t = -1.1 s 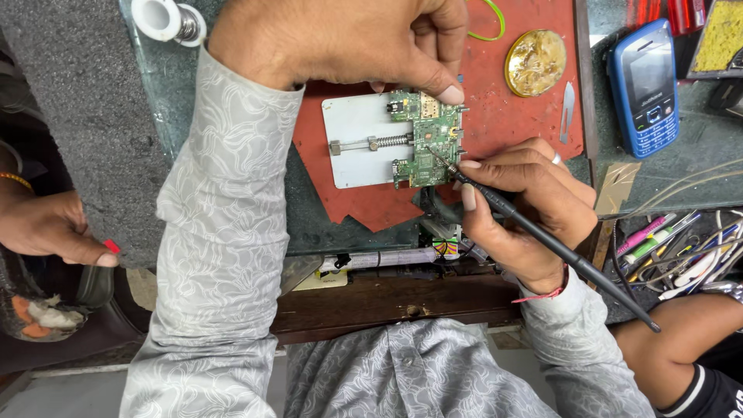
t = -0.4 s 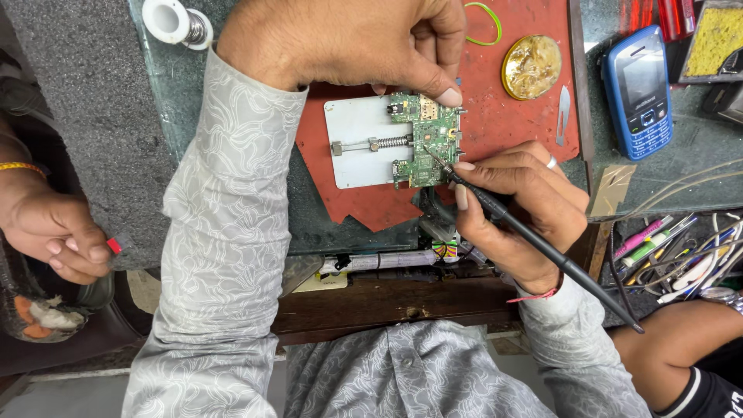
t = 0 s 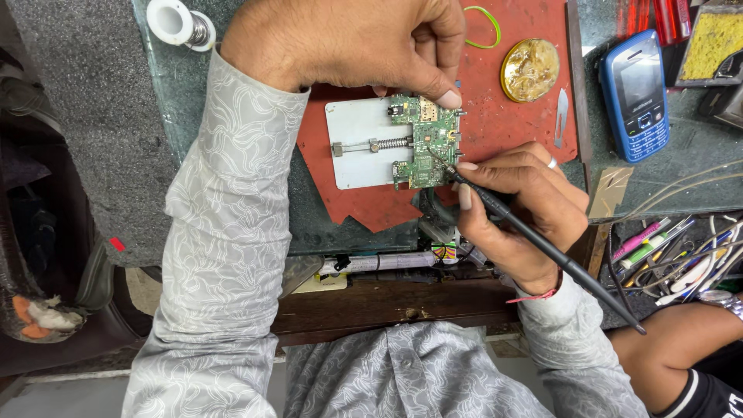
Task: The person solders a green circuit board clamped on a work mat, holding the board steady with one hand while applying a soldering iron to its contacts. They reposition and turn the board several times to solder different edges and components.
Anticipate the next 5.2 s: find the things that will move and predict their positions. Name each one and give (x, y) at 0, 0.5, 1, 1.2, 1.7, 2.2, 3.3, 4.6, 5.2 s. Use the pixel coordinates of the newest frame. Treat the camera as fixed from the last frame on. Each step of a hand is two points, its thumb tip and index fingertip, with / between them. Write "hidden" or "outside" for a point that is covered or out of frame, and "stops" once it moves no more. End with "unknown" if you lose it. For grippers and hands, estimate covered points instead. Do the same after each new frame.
black pen-shaped soldering iron: (536, 239) (532, 240) (533, 240) (538, 241) (527, 240) (520, 246) (524, 245) (523, 240) (518, 240)

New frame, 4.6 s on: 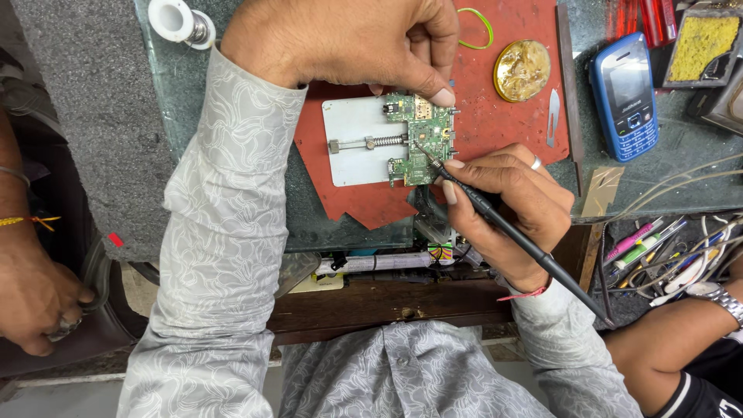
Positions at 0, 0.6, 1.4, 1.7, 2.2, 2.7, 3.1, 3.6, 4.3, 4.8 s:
black pen-shaped soldering iron: (515, 236) (511, 235) (515, 236) (514, 236) (515, 236) (516, 237) (514, 237) (515, 237) (519, 243) (548, 240)
right hand: (448, 180)/(460, 163) (447, 183)/(456, 164) (446, 182)/(460, 162) (447, 182)/(461, 162) (447, 181)/(461, 164) (448, 181)/(462, 164) (448, 181)/(460, 165) (447, 181)/(460, 164) (450, 188)/(462, 172) (481, 175)/(491, 171)

